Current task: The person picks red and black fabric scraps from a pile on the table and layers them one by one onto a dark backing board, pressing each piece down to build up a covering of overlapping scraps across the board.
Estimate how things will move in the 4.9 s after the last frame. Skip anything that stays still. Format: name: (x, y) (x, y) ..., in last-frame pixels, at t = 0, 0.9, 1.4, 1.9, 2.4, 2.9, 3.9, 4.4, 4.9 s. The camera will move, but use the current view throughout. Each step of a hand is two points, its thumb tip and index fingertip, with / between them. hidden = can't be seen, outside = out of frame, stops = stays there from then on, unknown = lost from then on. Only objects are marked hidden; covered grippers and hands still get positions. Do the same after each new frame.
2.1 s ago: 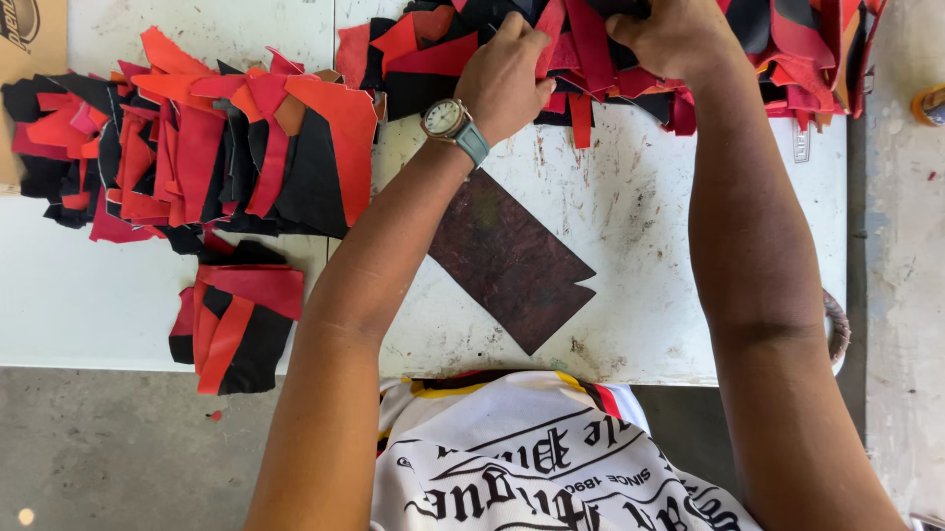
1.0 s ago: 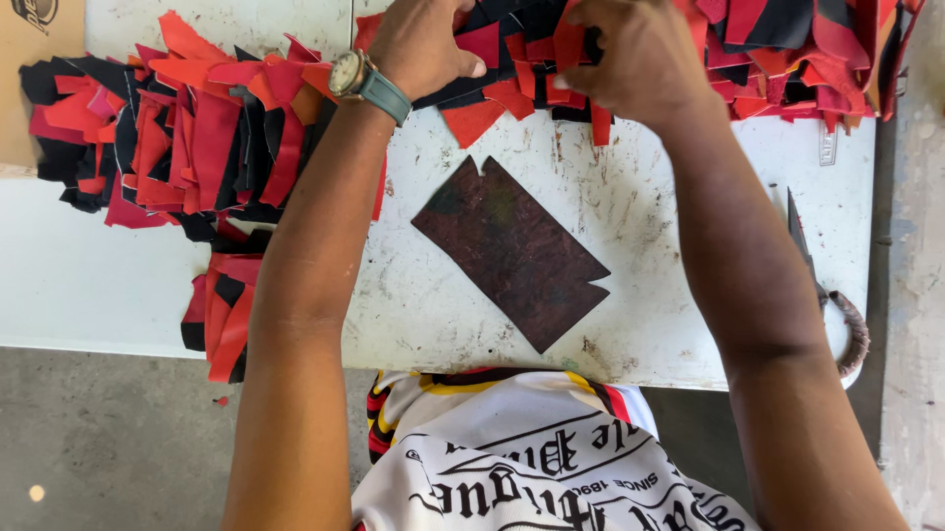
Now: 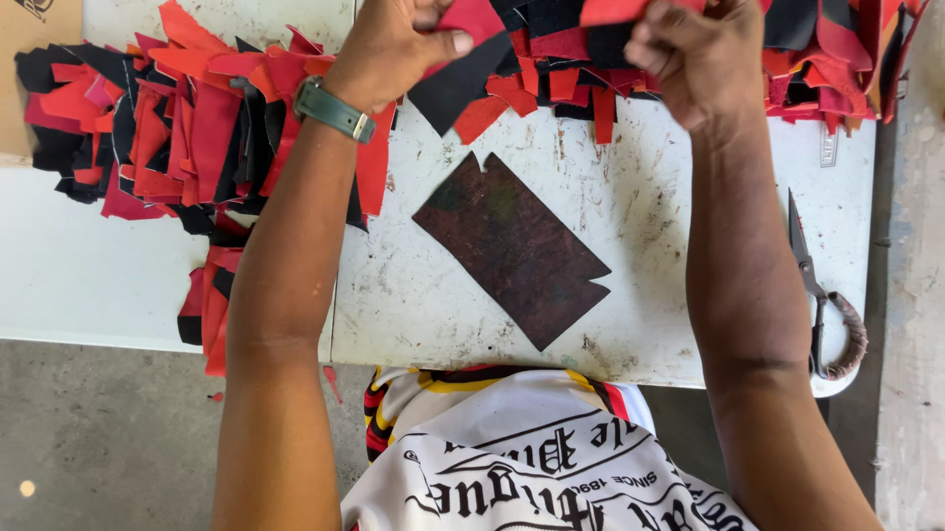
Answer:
crimson and black fabric patch: (464, 59) (491, 252) (493, 260) (485, 259) (487, 265) (490, 272) (497, 270) stops
narrow orange-red fabric strip: (628, 9) (585, 219) (567, 222) (567, 219) (554, 222) (549, 216) (570, 192) (558, 221) (556, 218)
left hand: (463, 37)/(459, 5) (504, 221)/(512, 199) (506, 225)/(508, 199) (504, 224)/(505, 197) (504, 230)/(493, 191) (515, 251)/(498, 203) (513, 225)/(500, 197) stops
right hand: (658, 4)/outside (601, 233)/(598, 223) (587, 234)/(598, 211) (583, 230)/(597, 206) (571, 229)/(585, 207) (566, 221)/(582, 203) (588, 203)/(600, 186) (574, 227)/(587, 203) (573, 225)/(585, 202)

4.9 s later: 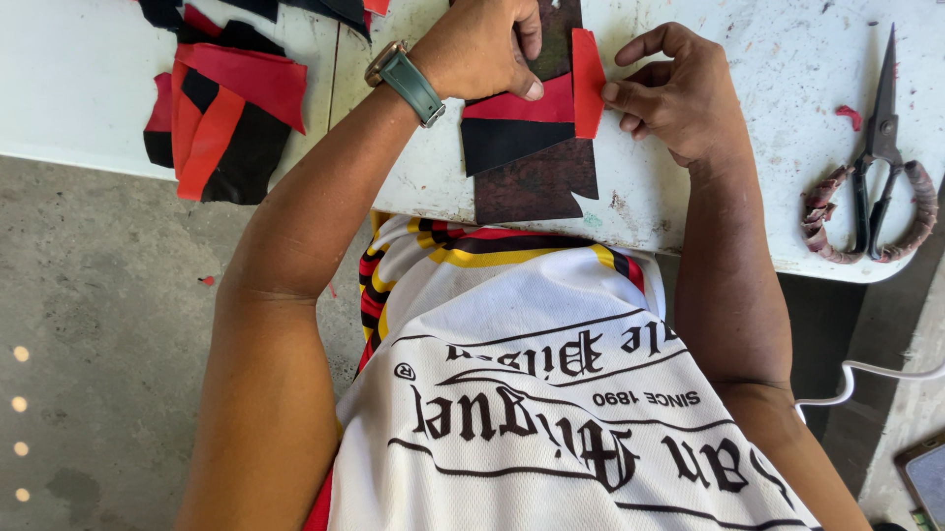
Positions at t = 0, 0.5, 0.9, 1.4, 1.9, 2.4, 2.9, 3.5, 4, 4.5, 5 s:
crimson and black fabric patch: (518, 122) (521, 125) (537, 13) outside outside outside outside outside outside outside (555, 73)
narrow orange-red fabric strip: (588, 84) (580, 87) outside outside outside outside outside outside outside outside (676, 25)
left hand: (539, 89)/(523, 57) (508, 141)/(491, 92) (451, 46)/(459, 21) (528, 31)/outside (587, 23)/outside outside (594, 4)/outside (600, 6)/outside (594, 14)/outside (586, 24)/outside (530, 33)/outside
right hand: (607, 89)/(625, 61) (601, 102)/(607, 63) (652, 23)/outside outside (647, 57)/(649, 17) (635, 29)/(651, 11) (630, 28)/(646, 12) (624, 24)/(645, 16) (617, 30)/(641, 25) (611, 30)/(626, 14) (647, 94)/(658, 56)

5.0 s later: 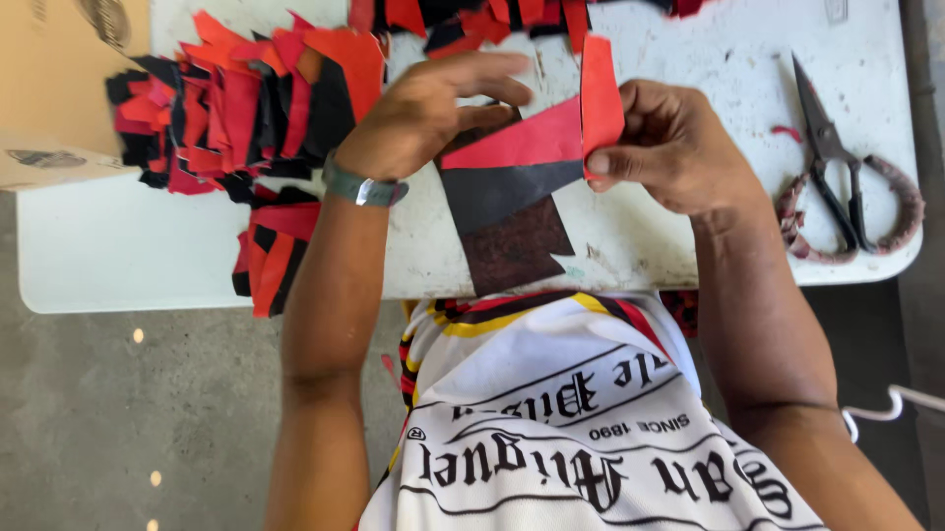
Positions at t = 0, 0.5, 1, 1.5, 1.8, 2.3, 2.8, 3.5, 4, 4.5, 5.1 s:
crimson and black fabric patch: (515, 164) (530, 147) (528, 153) (520, 161) (521, 162) (530, 177) (547, 185) (534, 189) (501, 173) (507, 170) (509, 169)
narrow orange-red fabric strip: (600, 106) (594, 98) (587, 106) (583, 131) (584, 131) (546, 130) (577, 101) (554, 106) (537, 152) (540, 144) (542, 142)
left hand: (467, 147)/(524, 85) (564, 126)/(553, 120) (562, 123)/(552, 128) (559, 122)/(563, 122) (557, 119)/(555, 122) (561, 133)/(557, 128) (579, 137)/(574, 140) (562, 147)/(556, 142) (512, 181)/(509, 134) (521, 188)/(518, 149) (523, 185)/(520, 147)
right hand: (594, 161)/(595, 131) (590, 126)/(601, 116) (581, 131)/(593, 126) (586, 124)/(592, 114) (586, 117)/(591, 111) (572, 120)/(569, 110) (598, 101)/(598, 105) (580, 100)/(581, 98) (560, 146)/(554, 135) (547, 158)/(544, 163) (543, 151)/(544, 152)

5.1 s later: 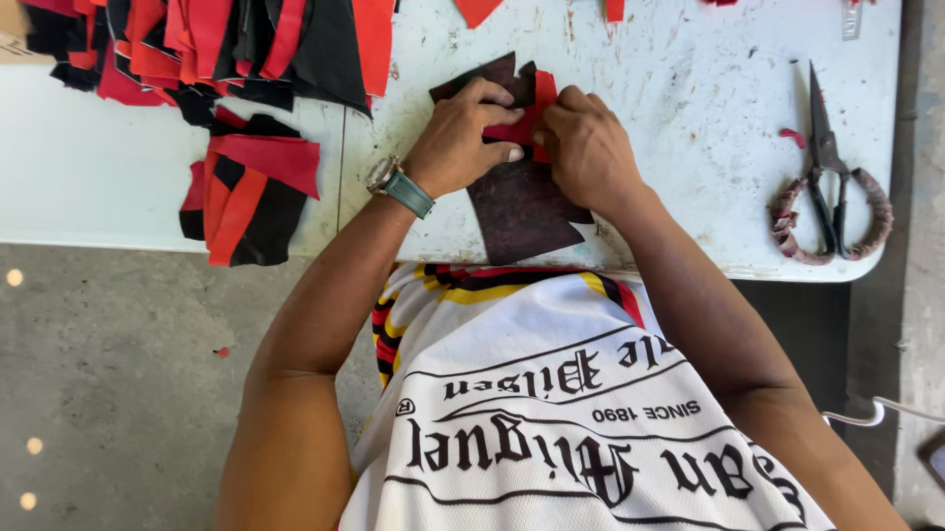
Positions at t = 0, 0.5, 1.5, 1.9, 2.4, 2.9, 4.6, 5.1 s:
crimson and black fabric patch: (505, 136) (504, 137) (506, 130) (500, 130) (497, 130) (293, 131) (260, 213) (260, 213)
narrow orange-red fabric strip: (543, 112) (541, 108) (547, 104) (544, 115) (543, 119) (287, 77) (273, 137) (273, 137)
left hand: (517, 154)/(519, 114) (515, 161)/(516, 119) (514, 153)/(511, 102) (514, 152)/(505, 103) (513, 151)/(498, 112) (293, 125)/(272, 106) outside unknown
right hand: (543, 122)/(543, 123) (542, 128)/(542, 127) (514, 184)/(532, 132) (544, 208)/(552, 188) (533, 197)/(535, 162) (544, 192)/(550, 159) (493, 31)/outside (504, 23)/outside

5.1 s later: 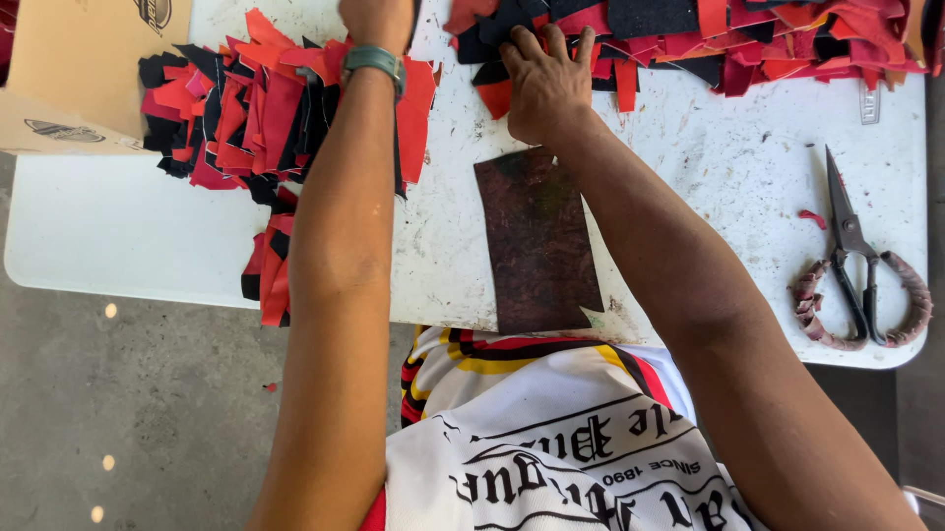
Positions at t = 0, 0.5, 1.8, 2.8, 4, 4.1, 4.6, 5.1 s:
black patch with rounded orange-red end: hidden (491, 43) (538, 207) (542, 219) (543, 210) (543, 210) (539, 212) (504, 213)
pointed orange-red fabric scrap: hidden hidden (559, 150) (612, 118) (549, 144) (548, 144) (550, 150) (562, 206)
right hand: (533, 101)/(505, 39) (531, 68)/(531, 57) (627, 101)/(569, 130) (624, 100)/(622, 103) (583, 147)/(580, 134) (584, 147)/(579, 134) (580, 155)/(576, 136) (583, 231)/(590, 221)

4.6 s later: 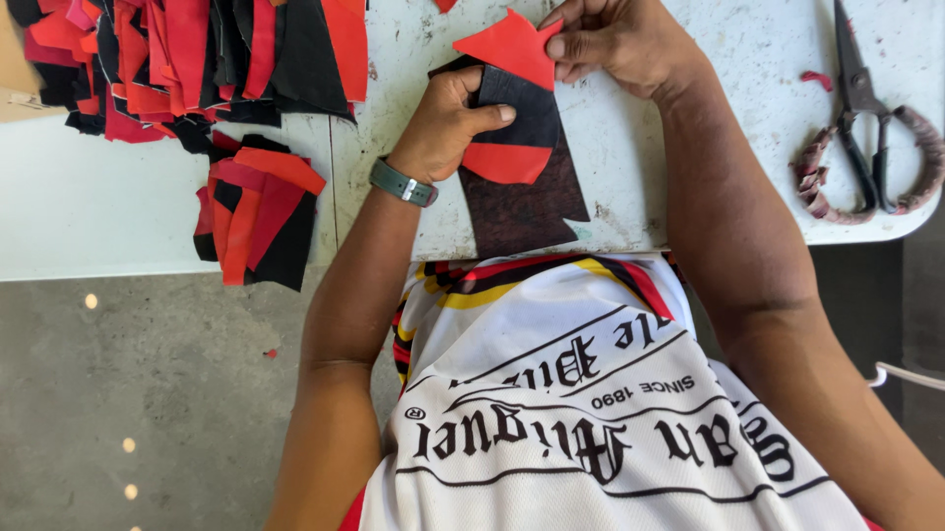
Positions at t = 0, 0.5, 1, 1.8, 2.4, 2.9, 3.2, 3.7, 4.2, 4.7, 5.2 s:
black patch with rounded orange-red end: (512, 125) (475, 134) (487, 131) (487, 134) (489, 137) (491, 138) (483, 137) (506, 133) (509, 130) (484, 102) (482, 4)
pointed orange-red fabric scrap: (515, 49) (537, 114) (546, 106) (549, 108) (546, 110) (545, 109) (498, 73) (501, 56) (505, 53) (516, 3) outside
left hand: (511, 117)/(524, 90) (501, 115)/(507, 89) (513, 110)/(506, 85) (514, 117)/(482, 76) (507, 146)/(498, 90) (509, 129)/(495, 93) (479, 111)/(464, 95) (492, 106)/(475, 101) (496, 102)/(478, 94) (442, 81)/(470, 47) (496, 40)/(484, 20)
right hand: (551, 50)/(543, 27) (563, 140)/(570, 128) (570, 137)/(581, 120) (614, 111)/(624, 46) (607, 108)/(608, 61) (583, 95)/(578, 75) (533, 61)/(548, 53) outside/(539, 31) outside/(535, 28) (538, 59)/(538, 40) (567, 43)/outside

